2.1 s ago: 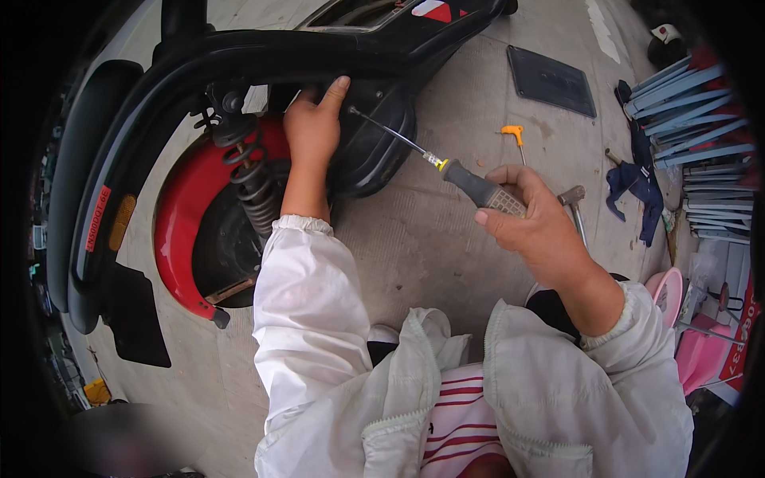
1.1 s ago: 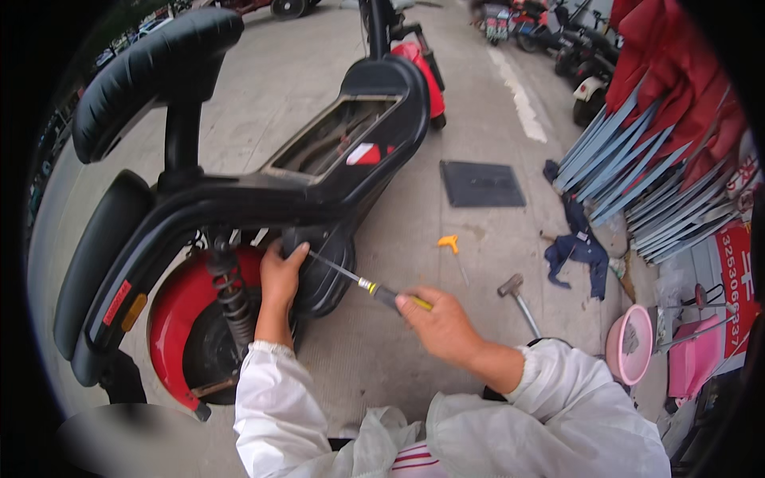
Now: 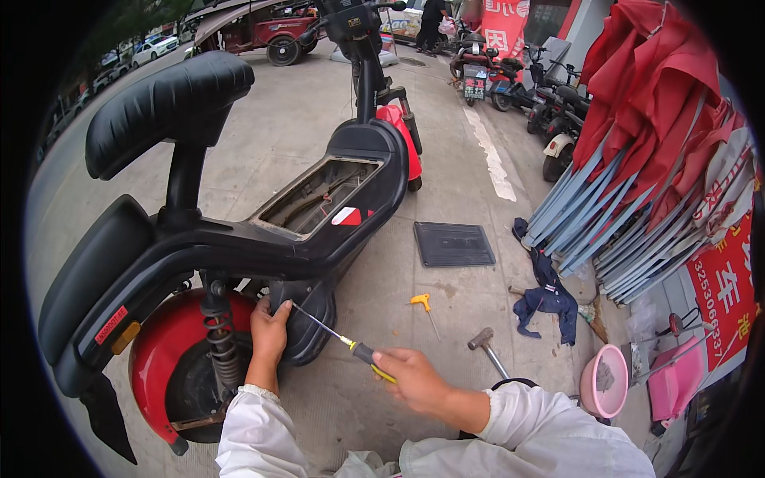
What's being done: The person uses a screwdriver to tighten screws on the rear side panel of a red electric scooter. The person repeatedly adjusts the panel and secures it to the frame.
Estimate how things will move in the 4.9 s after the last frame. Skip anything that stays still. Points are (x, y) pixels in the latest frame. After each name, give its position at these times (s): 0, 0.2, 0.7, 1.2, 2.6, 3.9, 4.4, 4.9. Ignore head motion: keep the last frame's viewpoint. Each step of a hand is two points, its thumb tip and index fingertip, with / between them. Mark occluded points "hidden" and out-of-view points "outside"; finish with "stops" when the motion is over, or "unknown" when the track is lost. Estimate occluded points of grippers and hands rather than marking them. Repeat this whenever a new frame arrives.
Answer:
left hand: (288, 301)/(285, 294) (286, 299)/(283, 293) (286, 299)/(280, 293) (286, 299)/(280, 292) (285, 319)/(275, 308) (270, 292)/(278, 301) (274, 290)/(283, 292) (275, 291)/(283, 292)
right hand: (375, 356)/(373, 359) (377, 349)/(376, 361) (378, 353)/(375, 353) (374, 366)/(374, 344) stops

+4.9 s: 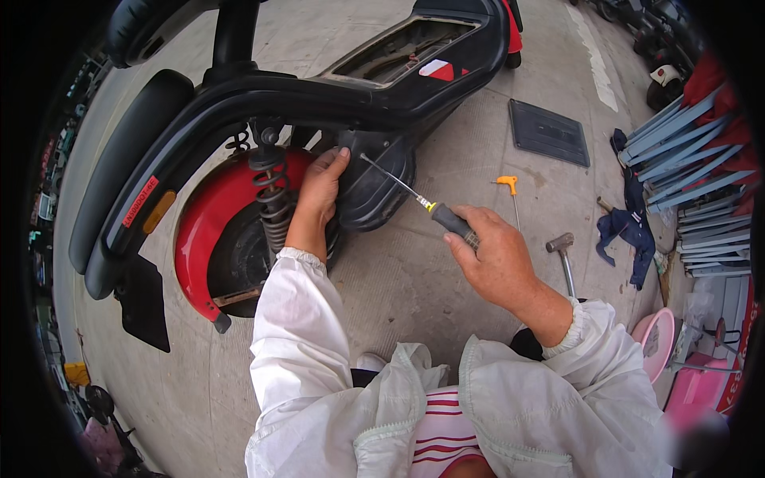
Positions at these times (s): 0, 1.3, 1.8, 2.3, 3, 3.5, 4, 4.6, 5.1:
left hand: (346, 148)/(356, 151) (350, 154)/(359, 152) (361, 153)/(362, 149) (365, 153)/(365, 149) (353, 145)/(362, 148) stops

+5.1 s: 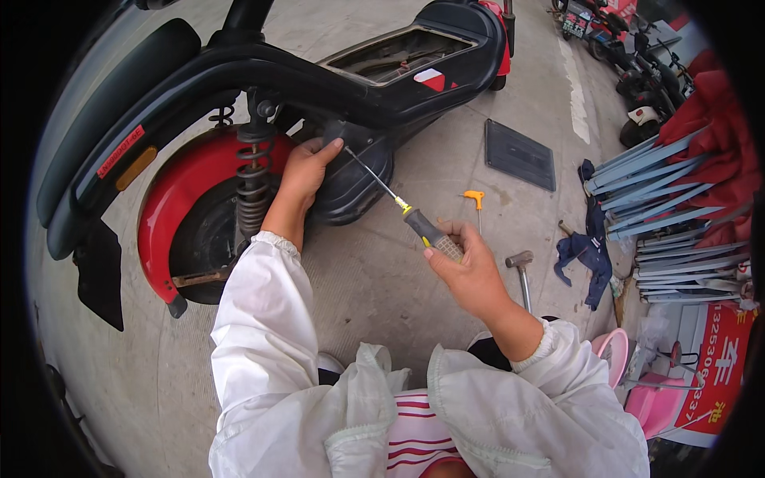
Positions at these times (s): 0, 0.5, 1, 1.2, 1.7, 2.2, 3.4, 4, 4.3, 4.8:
gray and yellow screwdriver: (410, 214) (408, 216) (407, 215) (409, 215) (413, 215) (419, 210) (470, 191) (488, 165) (487, 165) (484, 177)
black plastic scooter side panel: (354, 171) (353, 171) (351, 172) (353, 171) (354, 170) (356, 168) (374, 177) (372, 178) stops
left hand: (339, 141)/(343, 144) (338, 141)/(342, 145) (336, 145)/(338, 144) (335, 146)/(332, 139) (336, 153)/(326, 143) (329, 165)/(320, 152) (365, 188)/(350, 183) (370, 188)/(357, 190) (370, 188)/(357, 194) (364, 192)/(352, 196)
right hand: (439, 234)/(436, 238) (437, 226)/(425, 240) (421, 247)/(432, 228) (421, 246)/(430, 230) (425, 242)/(434, 224) (433, 236)/(439, 218) (482, 209)/(479, 200) (501, 178)/(496, 174) (500, 177)/(496, 174) (493, 190)/(488, 181)

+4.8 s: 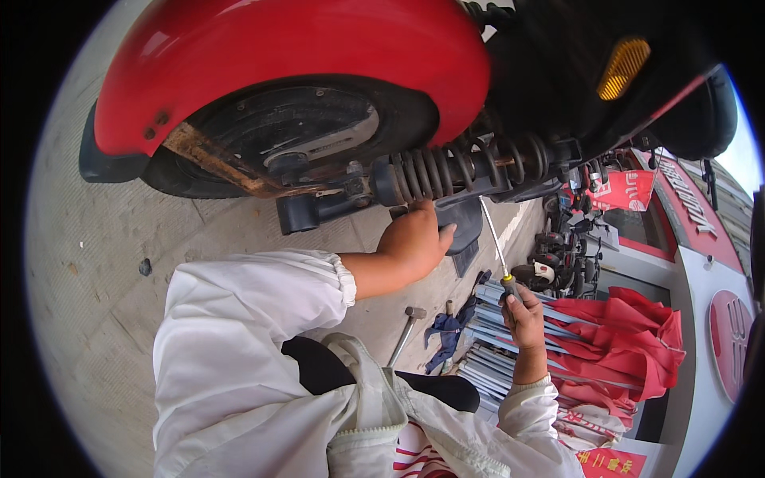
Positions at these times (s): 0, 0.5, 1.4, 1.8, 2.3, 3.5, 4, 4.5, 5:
gray and yellow screwdriver: (508, 282) (476, 273) (490, 268) (503, 272) (492, 273) (501, 271) (507, 275) (506, 275) (498, 279)
black plastic scooter side panel: (459, 222) (462, 205) (403, 156) (408, 148) (417, 156) (414, 148) (418, 155) (416, 152) (400, 141)
left hand: (450, 227)/(422, 209) (450, 197)/(446, 166) (414, 136)/(390, 133) (398, 155)/(365, 169) (408, 158)/(392, 166) (412, 135)/(403, 150) (412, 146)/(411, 157) (412, 145)/(403, 157) (421, 120)/(393, 126)
right hand: (510, 296)/(505, 284) (489, 300)/(493, 285) (491, 300)/(493, 288) (489, 296)/(487, 283) (475, 295)/(474, 279) (495, 285)/(485, 272) (506, 286)/(488, 276) (503, 286)/(491, 274) (502, 292)/(476, 281)

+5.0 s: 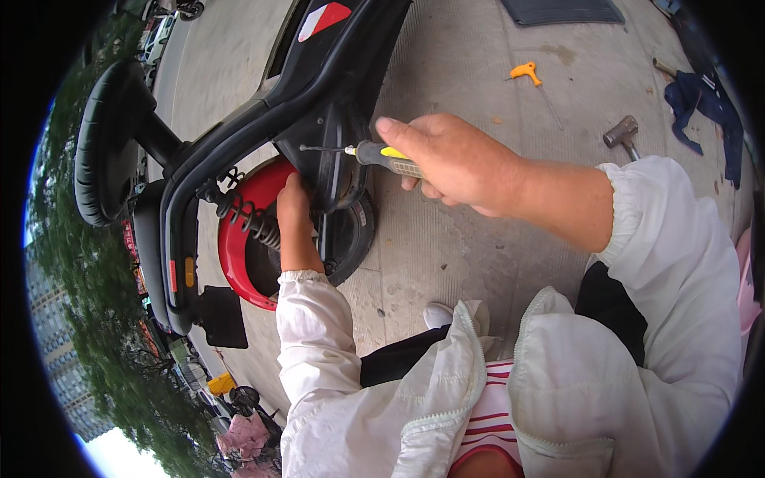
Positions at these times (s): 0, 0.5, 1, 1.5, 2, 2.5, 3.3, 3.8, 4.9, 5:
gray and yellow screwdriver: (360, 152) (373, 149) (463, 184) (537, 197) (537, 197) (537, 197) hidden hidden (522, 198) (514, 193)
black plastic scooter side panel: (325, 160) (335, 154) (337, 145) (331, 146) (324, 151) (326, 150) (329, 149) (328, 151) (348, 140) (348, 141)
left hand: (295, 166)/(312, 172) (303, 143)/(310, 155) (304, 142)/(312, 147) (301, 144)/(303, 158) (298, 152)/(298, 163) (299, 150)/(300, 155) (301, 148)/(301, 142) (301, 149)/(299, 141) (321, 132)/(323, 127) (324, 130)/(326, 126)
right hand: (380, 146)/(399, 153) (401, 167)/(415, 157) (498, 187)/(489, 174) (345, 169)/(342, 163) (343, 180)/(332, 169) (342, 178)/(331, 171) (346, 164)/(340, 167) (347, 170)/(337, 172) (525, 217)/(515, 199) (512, 214)/(501, 189)

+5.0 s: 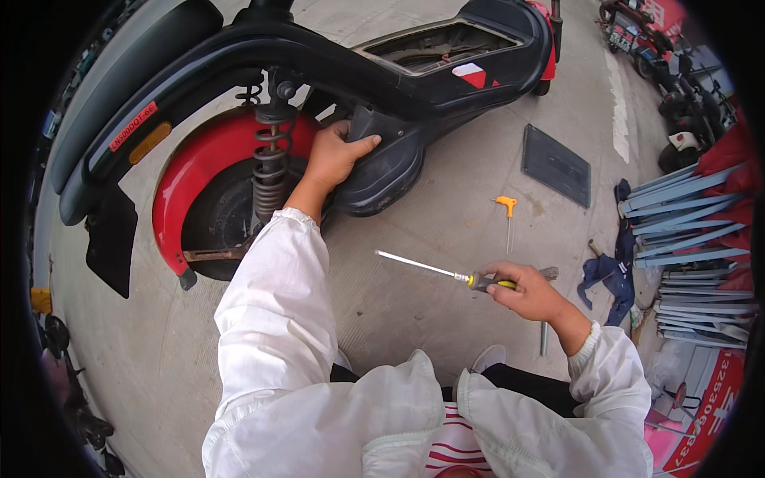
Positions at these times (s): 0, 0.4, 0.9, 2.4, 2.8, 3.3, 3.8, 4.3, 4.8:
gray and yellow screwdriver: (472, 281) (458, 217) (446, 219) (448, 210) (437, 217) (432, 225) (443, 214) (442, 216) (444, 208)
left hand: (378, 138)/(371, 133) (383, 140)/(373, 131) (377, 141)/(372, 130) (373, 140)/(372, 130) (373, 141)/(372, 131) (370, 135)/(373, 132) (366, 133)/(371, 132) (364, 137)/(354, 148) (363, 144)/(366, 148)
right hand: (491, 294)/(483, 274) (465, 258)/(464, 215) (455, 258)/(452, 215) (472, 240)/(473, 237) (467, 241)/(460, 249) (437, 251)/(442, 237) (453, 242)/(461, 226) (455, 241)/(464, 236) (461, 240)/(474, 227)

